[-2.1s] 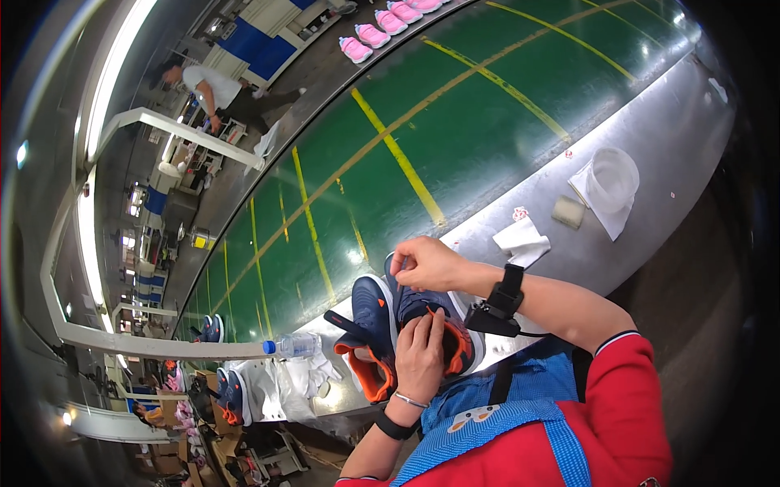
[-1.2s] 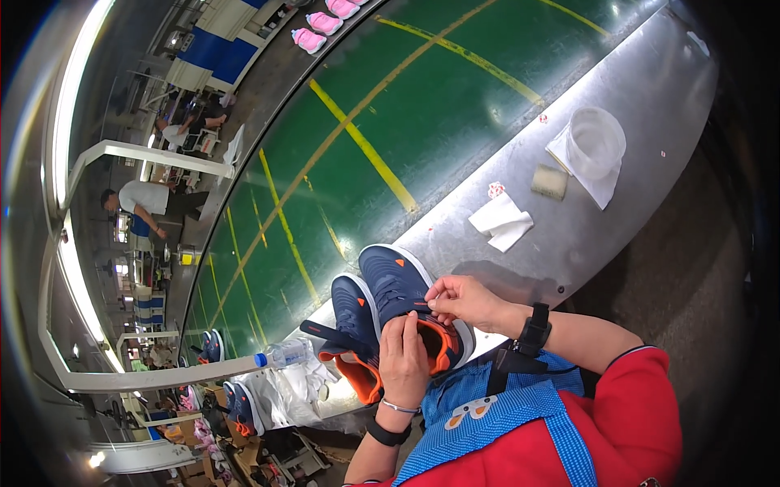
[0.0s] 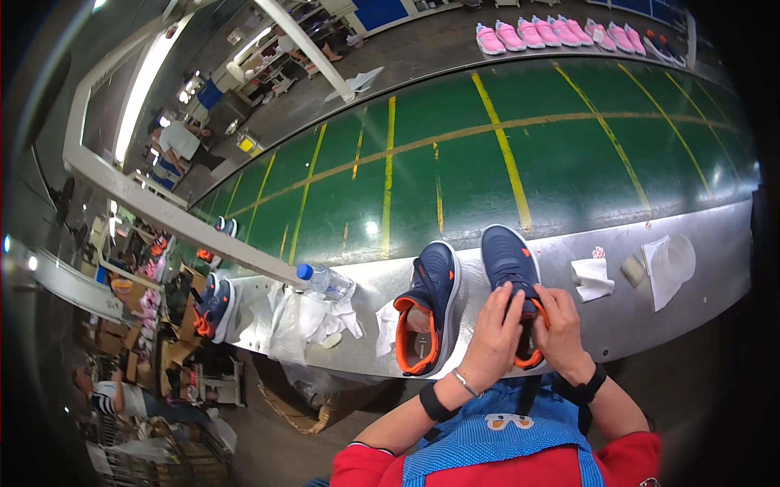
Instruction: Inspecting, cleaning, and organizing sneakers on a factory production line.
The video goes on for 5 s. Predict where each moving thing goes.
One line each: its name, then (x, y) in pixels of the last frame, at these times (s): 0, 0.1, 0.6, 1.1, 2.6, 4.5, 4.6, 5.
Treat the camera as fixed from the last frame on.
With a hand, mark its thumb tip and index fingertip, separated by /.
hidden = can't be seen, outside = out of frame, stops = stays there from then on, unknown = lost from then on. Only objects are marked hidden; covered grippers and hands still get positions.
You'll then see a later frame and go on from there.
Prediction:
navy and orange sneaker (right foot): (514, 290) (525, 289) (527, 280) stops
left hand: (508, 324)/(514, 291) (497, 329)/(500, 294) (420, 323)/(414, 293) (418, 329)/(423, 316) (430, 332)/(434, 310) (416, 316)/(413, 309) (416, 317)/(413, 310) (421, 323)/(417, 319)
right hand: (541, 315)/(541, 286) (555, 312)/(557, 282) (449, 327)/(448, 315) (472, 307)/(464, 295) (456, 317)/(451, 282) (449, 319)/(423, 313) (446, 319)/(420, 314) (451, 317)/(428, 313)

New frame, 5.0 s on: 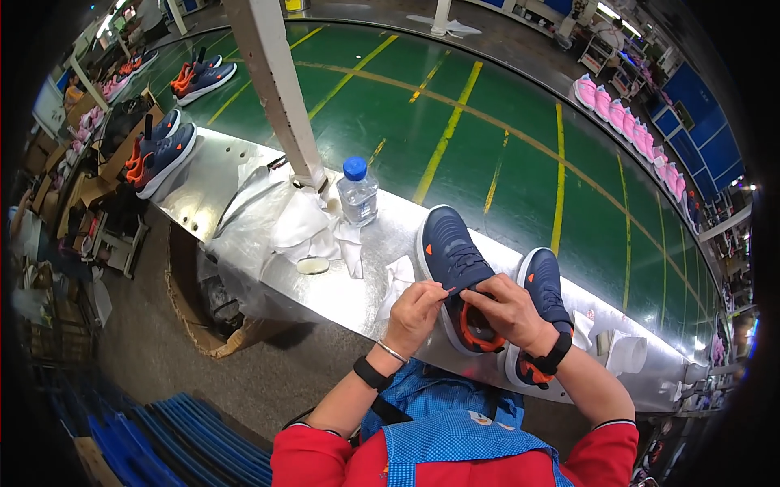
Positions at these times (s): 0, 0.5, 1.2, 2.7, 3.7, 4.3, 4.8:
navy and orange sneaker (right foot): (541, 304) (541, 304) (541, 304) (541, 304) (539, 310) (498, 322) (513, 332)
navy and orange sneaker (left foot): (459, 276) (459, 275) (457, 275) (450, 273) (460, 298) (470, 295) (462, 306)
left hand: (440, 298)/(443, 293) (445, 308)/(448, 300) (446, 297)/(447, 289) (445, 311)/(447, 301) (441, 322)/(433, 273) (446, 315)/(448, 279) (434, 328)/(445, 313)
right hand: (483, 309)/(468, 295) (482, 306)/(471, 292) (483, 309)/(465, 297) (476, 300)/(470, 291) (536, 365)/(555, 340) (506, 362)/(532, 332) (528, 363)/(525, 346)

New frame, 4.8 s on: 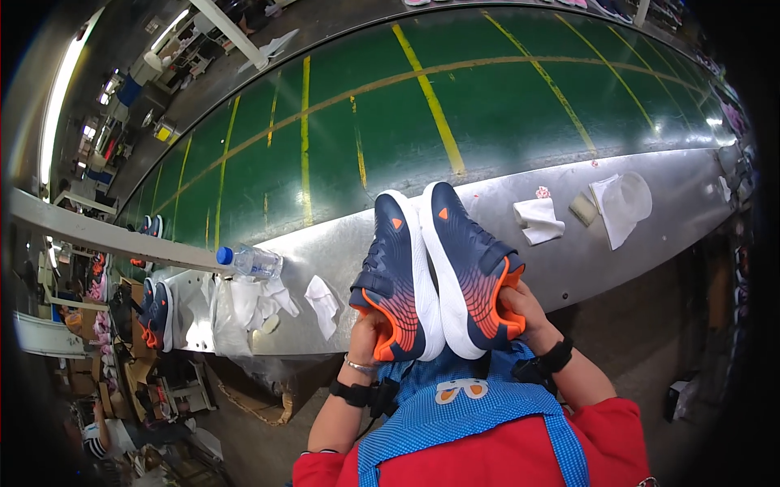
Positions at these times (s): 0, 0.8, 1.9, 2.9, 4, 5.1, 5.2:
navy and orange sneaker (right foot): (469, 268) (467, 263) (458, 245) stops
folded white cloth: (539, 219) (539, 219) (539, 219) (536, 214) (332, 311) (238, 304) (238, 304)
white wiping cloth: (322, 304) (322, 304) (322, 304) (322, 304) (322, 304) (331, 315) (318, 323)
left hand: (382, 315)/(388, 295) (374, 310)/(366, 290) outside (324, 315)/(308, 294) (294, 317)/(331, 331) (315, 311)/(291, 294) (318, 314)/(303, 300)

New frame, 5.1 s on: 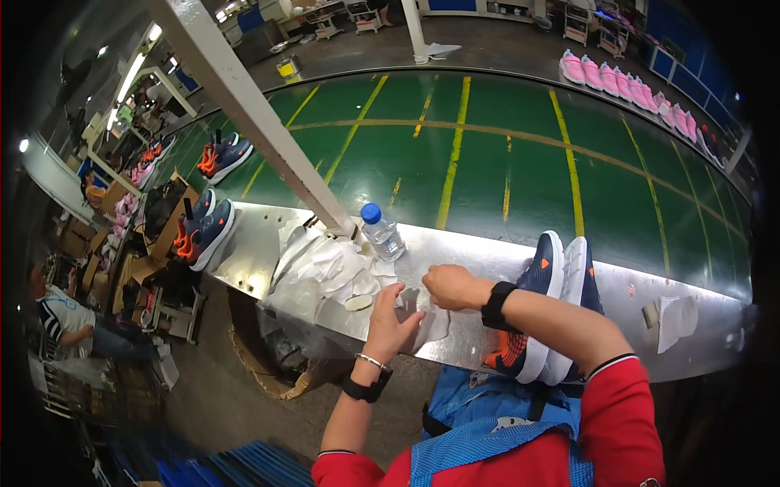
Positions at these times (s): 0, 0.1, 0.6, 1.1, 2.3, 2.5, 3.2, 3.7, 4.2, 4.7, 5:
white wiping cloth: (427, 319) (419, 322) (462, 332) (466, 394) (504, 295) (493, 264) (505, 283) (524, 267) (537, 268) (485, 269) (577, 278)
clear plastic bottle with blue cap: (383, 234) (383, 234) (383, 234) (383, 234) (399, 227) (440, 231) (451, 232) (459, 268) (474, 269) (432, 253) (407, 246)
left hand: (414, 310)/(399, 283) (423, 313)/(413, 294) (440, 309)/(447, 308) (453, 373)/(452, 372) (406, 242)/(383, 207) (435, 251)/(444, 210) (462, 246)/(491, 228) (490, 259)/(491, 237) (505, 266)/(504, 240) (453, 260)/(459, 234) (413, 252)/(380, 224)
right hand: (433, 292)/(436, 290) (432, 304)/(435, 300) (473, 325)/(469, 323) (481, 401)/(477, 397) (511, 282)/(498, 265) (503, 258)/(492, 236) (506, 258)/(497, 246) (535, 247)/(524, 228) (554, 253)/(542, 232) (504, 257)/(492, 240) (578, 279)/(567, 260)

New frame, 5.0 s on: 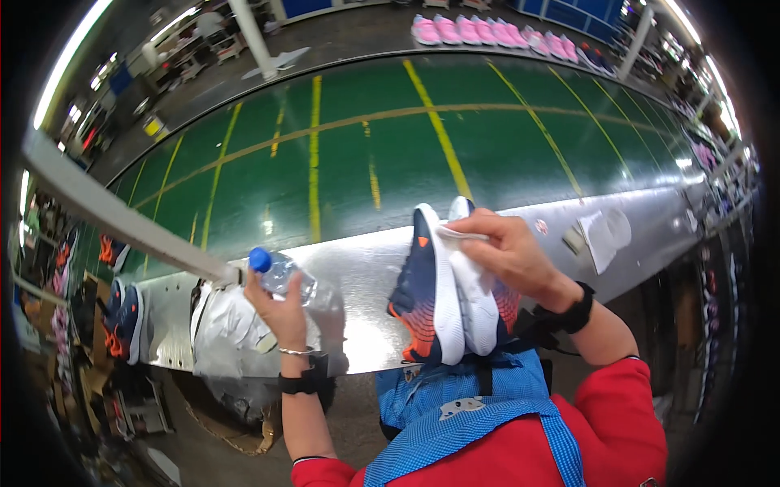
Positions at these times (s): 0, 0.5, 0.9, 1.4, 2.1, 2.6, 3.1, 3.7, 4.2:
white wiping cloth: (461, 250) (513, 328) (493, 342) (492, 350) (490, 346) (489, 353) (495, 345) (491, 319) (446, 334)
left hand: (295, 277)/(253, 262) (300, 299)/(251, 290) (475, 363)/(477, 310) unknown
right hand: (464, 248)/(445, 233) (522, 324)/(512, 309) (499, 351)/(489, 334) (500, 352)/(490, 330) (499, 349)/(489, 328) (499, 362)/(489, 348) (503, 350)/(495, 330) (501, 324)/(487, 306) (459, 344)/(438, 330)

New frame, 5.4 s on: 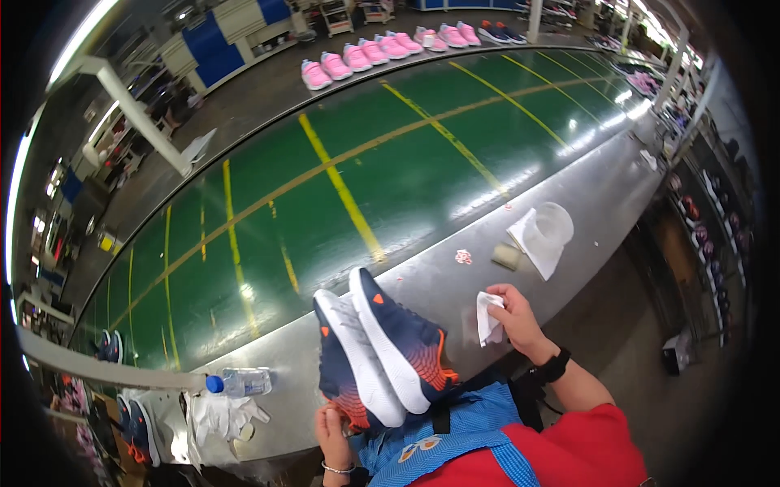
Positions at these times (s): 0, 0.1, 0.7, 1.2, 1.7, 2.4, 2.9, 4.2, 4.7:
navy and orange sneaker (right foot): (402, 341) (402, 341) (402, 341) (402, 341) (412, 341) (401, 327) (379, 271) (421, 346) (413, 349)
navy and orange sneaker (left foot): (353, 363) (353, 363) (353, 363) (354, 361) (361, 363) (341, 344) (307, 295) (324, 388) (315, 392)
white wiping cloth: (489, 318) (498, 308) (476, 289) (484, 298) (494, 298) stops
left hand: (333, 409)/(339, 405) (320, 404)/(325, 397) (332, 398)/(326, 386) (345, 401)/(324, 379) (350, 386)/(353, 370) (334, 370)/(341, 351) (300, 309)/(322, 300) (308, 418)/(296, 398) (330, 422)/(323, 400)
right hand: (490, 309)/(487, 292) (497, 301)/(496, 285) (477, 279)/(472, 266) (481, 309)/(474, 278) (438, 344)/(430, 328) (429, 324)/(408, 320) (394, 264)/(375, 276) (460, 347)/(454, 326) (445, 361)/(423, 344)

